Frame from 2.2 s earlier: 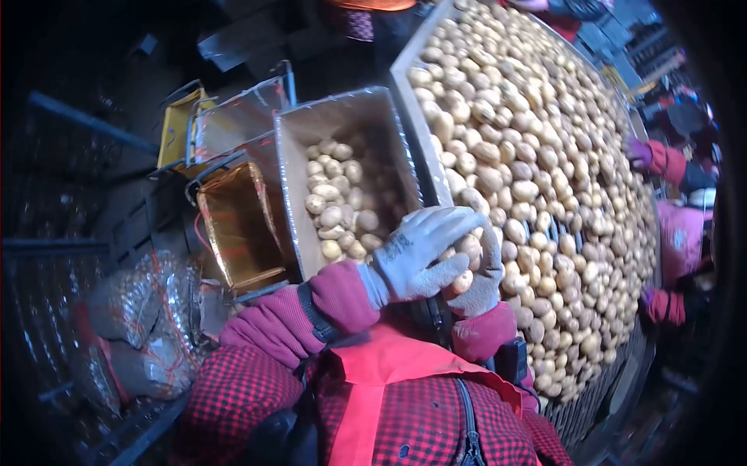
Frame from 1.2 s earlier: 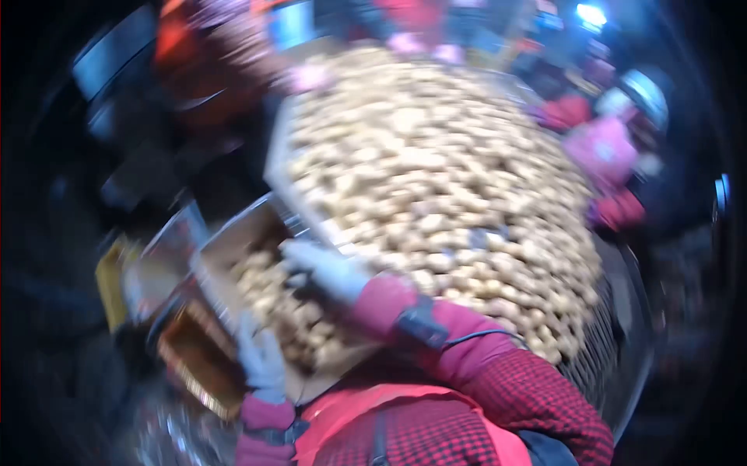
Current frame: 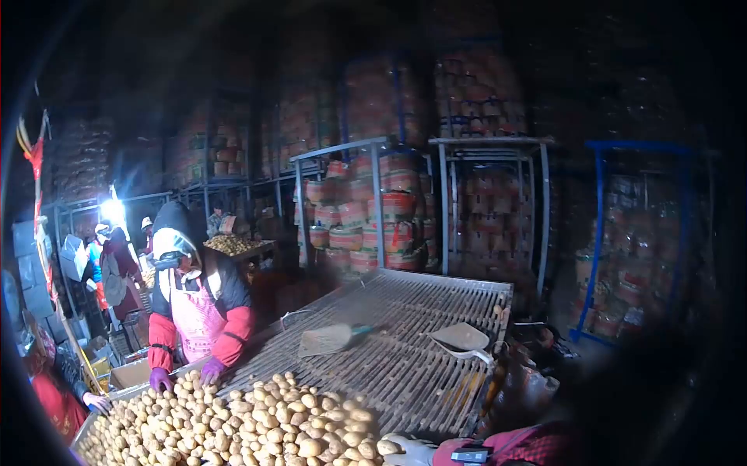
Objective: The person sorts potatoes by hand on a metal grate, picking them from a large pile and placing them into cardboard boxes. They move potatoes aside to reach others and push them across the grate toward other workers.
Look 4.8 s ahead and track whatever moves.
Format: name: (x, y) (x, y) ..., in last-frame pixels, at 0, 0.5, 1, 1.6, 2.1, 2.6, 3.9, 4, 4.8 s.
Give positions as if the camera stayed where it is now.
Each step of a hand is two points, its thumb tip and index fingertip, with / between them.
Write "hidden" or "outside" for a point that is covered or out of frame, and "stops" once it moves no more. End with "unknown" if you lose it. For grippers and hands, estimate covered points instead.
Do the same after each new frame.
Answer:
smooth pale yellow oval potato: hidden hidden (306, 445) (306, 445) (306, 445) hidden hidden outside outside
cluster of loose potatoes: (321, 431) (321, 431) (321, 431) (321, 431) outside outside (296, 456) stops

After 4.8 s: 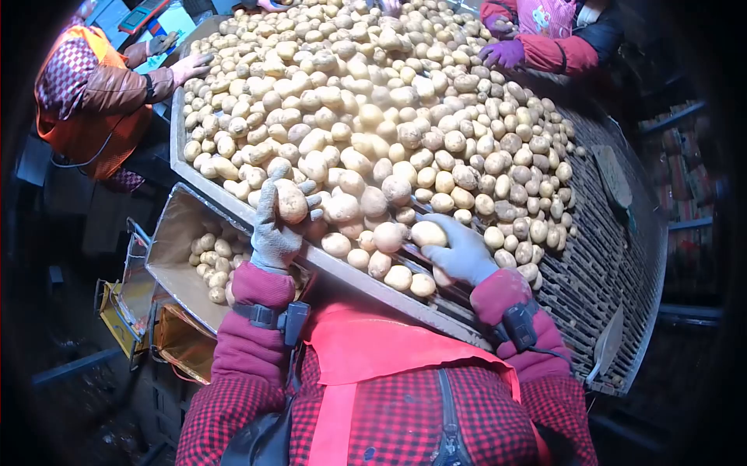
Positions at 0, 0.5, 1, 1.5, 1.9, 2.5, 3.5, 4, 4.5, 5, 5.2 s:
brownish oval potato: (292, 204) (341, 213) (321, 229) (237, 291) (213, 324) hidden hidden hidden hidden hidden hidden
smooth pale yellow oval potato: (428, 234) (421, 209) (356, 212) (255, 262) (222, 295) (176, 344) (195, 289) (183, 340) hidden hidden hidden
large pale pinkish potato: (444, 275) (422, 255) (365, 267) (277, 300) (251, 323) hidden hidden hidden hidden hidden hidden
left hand: (276, 197)/(277, 167) (339, 221)/(332, 173) (346, 250)/(320, 193) (258, 291)/(226, 259) (222, 317)/(198, 298) (179, 364)/(171, 358) (178, 281)/(191, 267) (169, 334)/(160, 335) (298, 204)/(285, 161) (321, 80)/(325, 48) (337, 70)/(340, 54)
right hand: (427, 248)/(427, 219) (443, 208)/(402, 203) (367, 210)/(330, 214) (255, 257)/(246, 272) (220, 293)/(217, 305) (182, 354)/(171, 333) (248, 281)/(245, 266) (260, 277)/(256, 261) (356, 209)/(345, 193) (435, 175)/(423, 168) (433, 185)/(420, 172)

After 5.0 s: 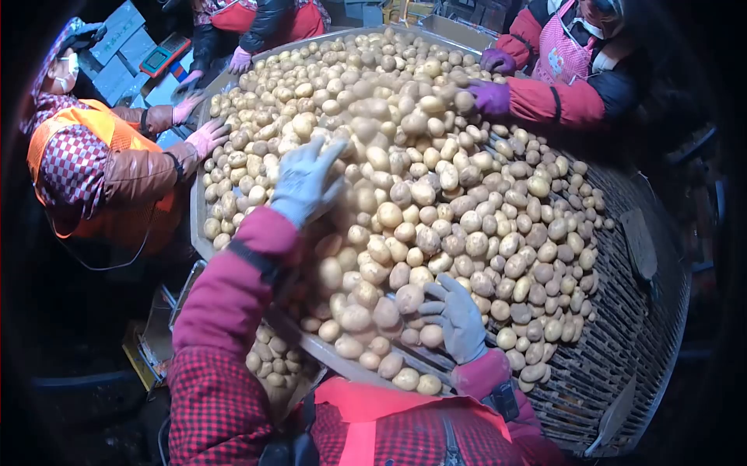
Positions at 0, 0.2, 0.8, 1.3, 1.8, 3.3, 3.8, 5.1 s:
cluster of loose potatoes: (502, 250) (502, 250) (502, 250) (502, 250) (510, 260) (496, 254) (470, 289) (426, 239)
left hand: (335, 180)/(338, 142) (355, 157)/(358, 137) (354, 179)/(349, 161) (304, 210)/(298, 189) (306, 207)/(298, 186) (306, 205)/(296, 183) (306, 206)/(297, 185) (310, 208)/(304, 187)
right hand: (449, 296)/(440, 278) (446, 306)/(437, 281) (448, 304)/(437, 284) (584, 331)/(589, 323) (534, 271)/(554, 258) (513, 258)/(517, 248) (490, 344)/(494, 328) (431, 245)/(482, 218)

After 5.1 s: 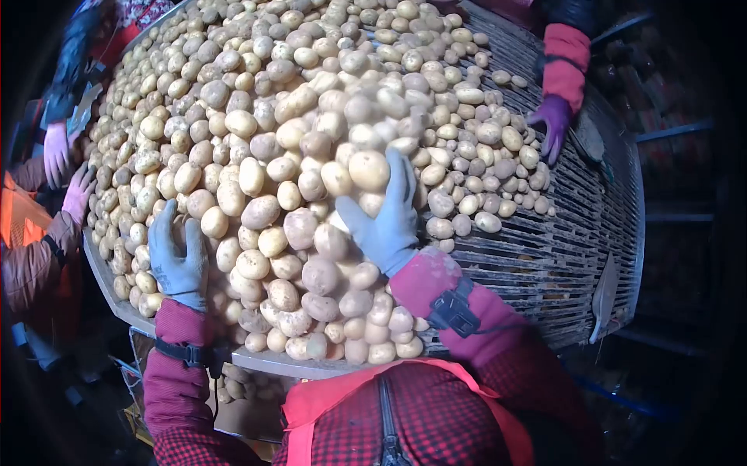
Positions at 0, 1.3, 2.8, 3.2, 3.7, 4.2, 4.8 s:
tan potato: hidden hidden (151, 257) (159, 375) (184, 395) hidden hidden
cluster of loose potatoes: (333, 198) (273, 250) (273, 250) (273, 250) (273, 250) (273, 250) hidden
left hand: (189, 222)/(171, 202) (193, 219)/(174, 199) (128, 250)/(136, 223) (148, 382)/(134, 352) (171, 395)/(168, 380) (247, 378)/(219, 365) (351, 266)/(357, 224)
right hand: (341, 203)/(394, 149) (391, 353)/(398, 302) outside outside outside (360, 399)/(344, 375) (456, 353)/(446, 335)

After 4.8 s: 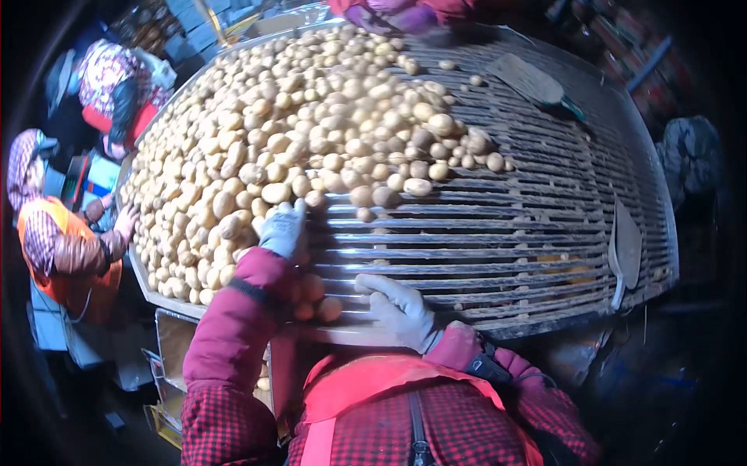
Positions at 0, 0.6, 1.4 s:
small yellow potato: (418, 186) (418, 186) (438, 184)
right hand: (372, 298)/(359, 280) (467, 204)/(468, 185) (427, 181)/(426, 165)

